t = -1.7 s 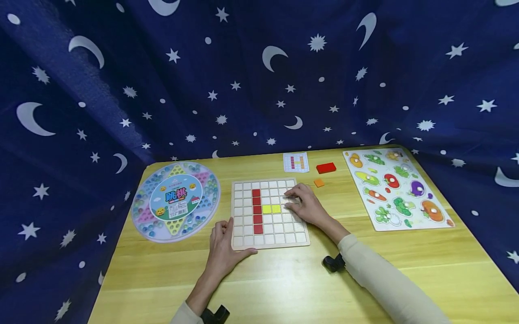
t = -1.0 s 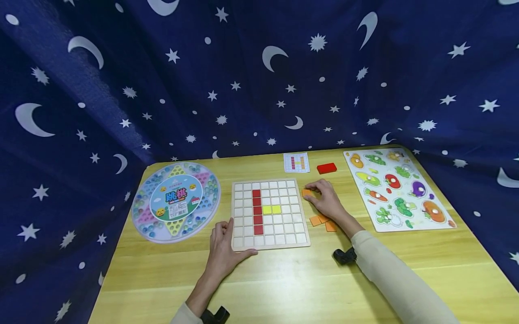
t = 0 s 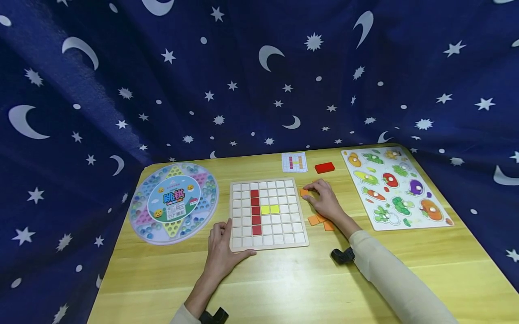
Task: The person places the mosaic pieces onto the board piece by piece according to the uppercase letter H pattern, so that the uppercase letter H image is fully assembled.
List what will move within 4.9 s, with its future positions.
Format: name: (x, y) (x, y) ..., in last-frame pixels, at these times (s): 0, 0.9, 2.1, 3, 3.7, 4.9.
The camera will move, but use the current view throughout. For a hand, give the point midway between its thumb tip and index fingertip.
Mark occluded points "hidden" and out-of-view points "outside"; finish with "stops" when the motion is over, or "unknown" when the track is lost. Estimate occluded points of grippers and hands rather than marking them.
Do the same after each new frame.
orange square mosaic tile: (305, 193) (305, 192) (305, 192) (281, 191) stops
right hand: (310, 194) (310, 195) (310, 194) (286, 193) stops

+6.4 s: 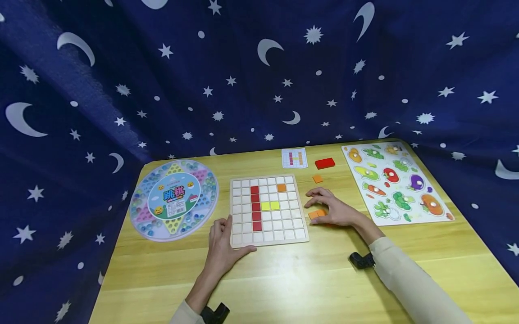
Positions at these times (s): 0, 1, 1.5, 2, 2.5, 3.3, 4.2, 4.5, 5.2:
orange square mosaic tile: (313, 215) (313, 213) (312, 212) (312, 210) (309, 207) (284, 194) stops
right hand: (315, 217) (318, 217) (317, 217) (316, 215) (313, 211) (288, 198) stops

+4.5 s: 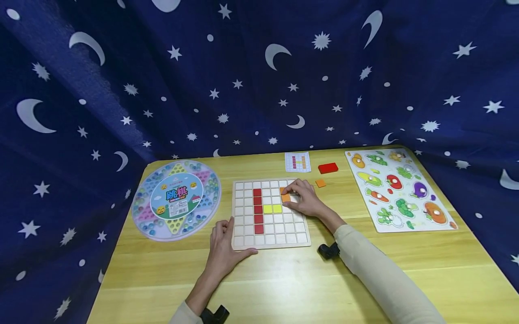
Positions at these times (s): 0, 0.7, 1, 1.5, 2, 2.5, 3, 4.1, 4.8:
orange square mosaic tile: (320, 183) (320, 183) (320, 183) (320, 183) (321, 183) (321, 183) (317, 186) (311, 189) (287, 205)
right hand: (289, 201) (289, 201) (289, 201) (305, 191) (324, 185) (327, 185) (322, 187) (316, 191) (293, 209)

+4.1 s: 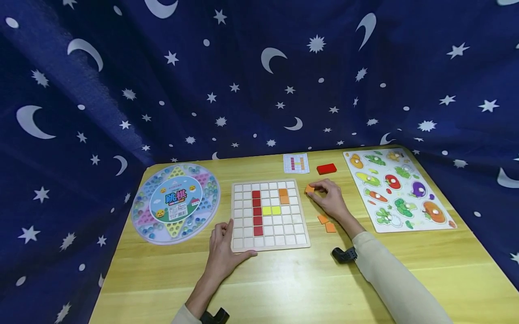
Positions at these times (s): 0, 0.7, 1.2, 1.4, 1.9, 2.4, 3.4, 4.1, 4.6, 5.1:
orange square mosaic tile: (310, 190) (286, 207) stops
orange square mosaic tile: (323, 219) hidden hidden hidden hidden hidden (321, 220) (320, 219) (320, 218) (310, 208)
orange square mosaic tile: (330, 228) (330, 228) (330, 228) (330, 228) (330, 228) (330, 228) (330, 228) (330, 228) (330, 228) (321, 211)
right hand: (314, 192) (291, 210) (290, 213) (291, 212) (289, 212) (294, 212) (325, 224) (326, 223) (326, 222) (317, 211)

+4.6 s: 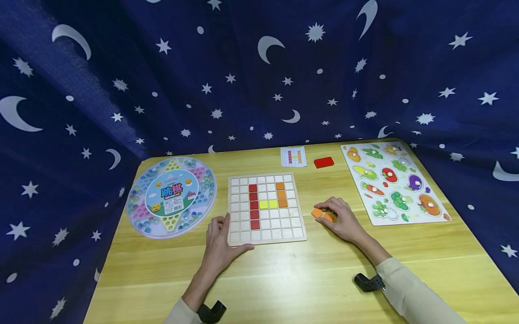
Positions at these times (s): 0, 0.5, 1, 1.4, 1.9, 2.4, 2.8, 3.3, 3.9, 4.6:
orange square mosaic tile: (317, 212) (307, 202) (287, 207) (284, 211) stops
orange square mosaic tile: (328, 217) (318, 206) stops
right hand: (323, 216) (314, 205) (293, 211) (289, 215) (290, 216) (290, 217) (290, 217) (293, 217) (323, 210) (326, 209)

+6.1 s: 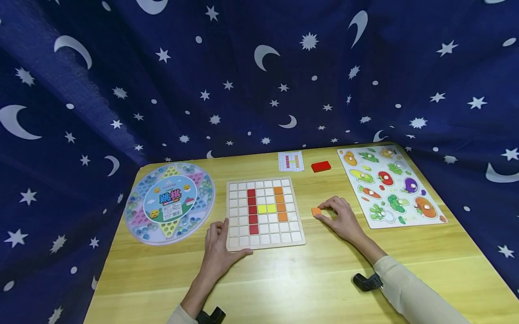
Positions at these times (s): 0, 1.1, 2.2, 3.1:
orange square mosaic tile: (316, 212) (315, 210) (285, 226) (284, 226)
right hand: (325, 216) (323, 214) (292, 229) (293, 230)

